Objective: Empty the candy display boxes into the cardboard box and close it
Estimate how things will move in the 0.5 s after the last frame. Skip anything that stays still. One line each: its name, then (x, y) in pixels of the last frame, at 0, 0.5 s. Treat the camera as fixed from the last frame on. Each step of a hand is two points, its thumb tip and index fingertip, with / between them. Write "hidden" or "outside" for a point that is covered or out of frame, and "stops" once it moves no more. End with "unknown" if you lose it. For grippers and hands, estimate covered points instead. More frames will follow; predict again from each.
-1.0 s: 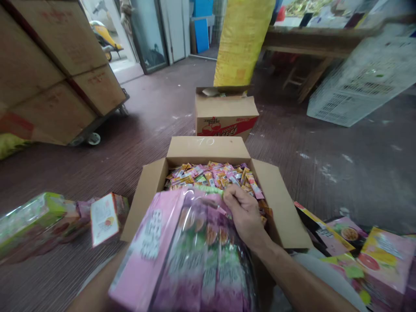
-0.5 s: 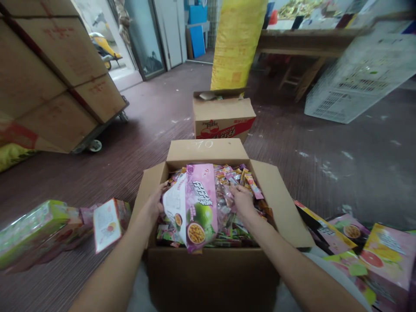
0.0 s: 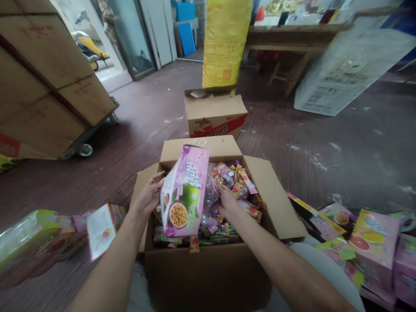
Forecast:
pink passion fruit candy display box: (186, 192) (191, 182)

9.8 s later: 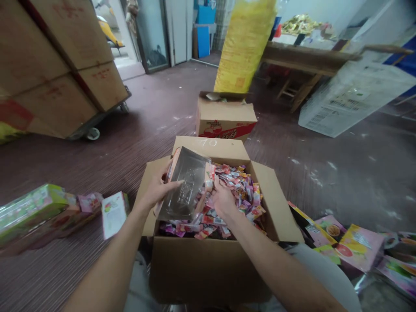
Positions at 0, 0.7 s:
peach candy display box: (186, 185) (172, 178)
left hand: (182, 183)/(175, 160) (167, 171)/(161, 157)
right hand: (214, 175)/(211, 180) (223, 209)/(223, 198)

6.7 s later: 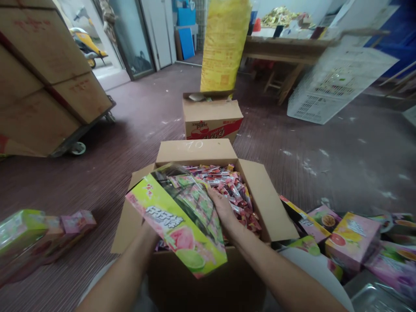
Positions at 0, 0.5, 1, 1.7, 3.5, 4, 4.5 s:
green guava candy display box: (179, 221) (192, 194) (181, 182) (229, 164) hidden hidden hidden
right hand: (207, 189)/(201, 195) (222, 176)/(222, 187) unknown

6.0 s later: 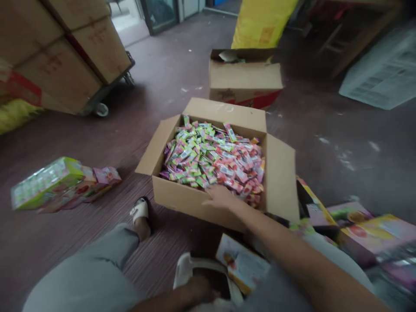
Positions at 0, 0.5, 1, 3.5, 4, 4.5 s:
green guava candy display box: (47, 183) (47, 183) (47, 183) (167, 145) (179, 137) (190, 130)
right hand: (202, 204)/(206, 194) (205, 203)/(205, 203) (206, 199)/(209, 196) (197, 112)/(203, 132) unknown

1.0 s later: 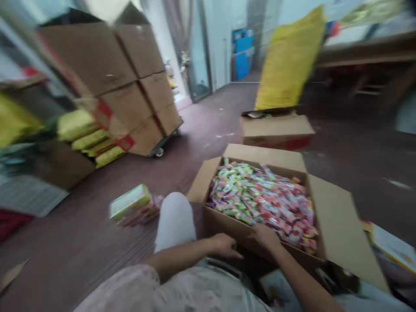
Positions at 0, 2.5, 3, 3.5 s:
green guava candy display box: (130, 204) (219, 178) (227, 173) (235, 168)
right hand: (250, 237)/(252, 234) (243, 159)/(248, 171) unknown

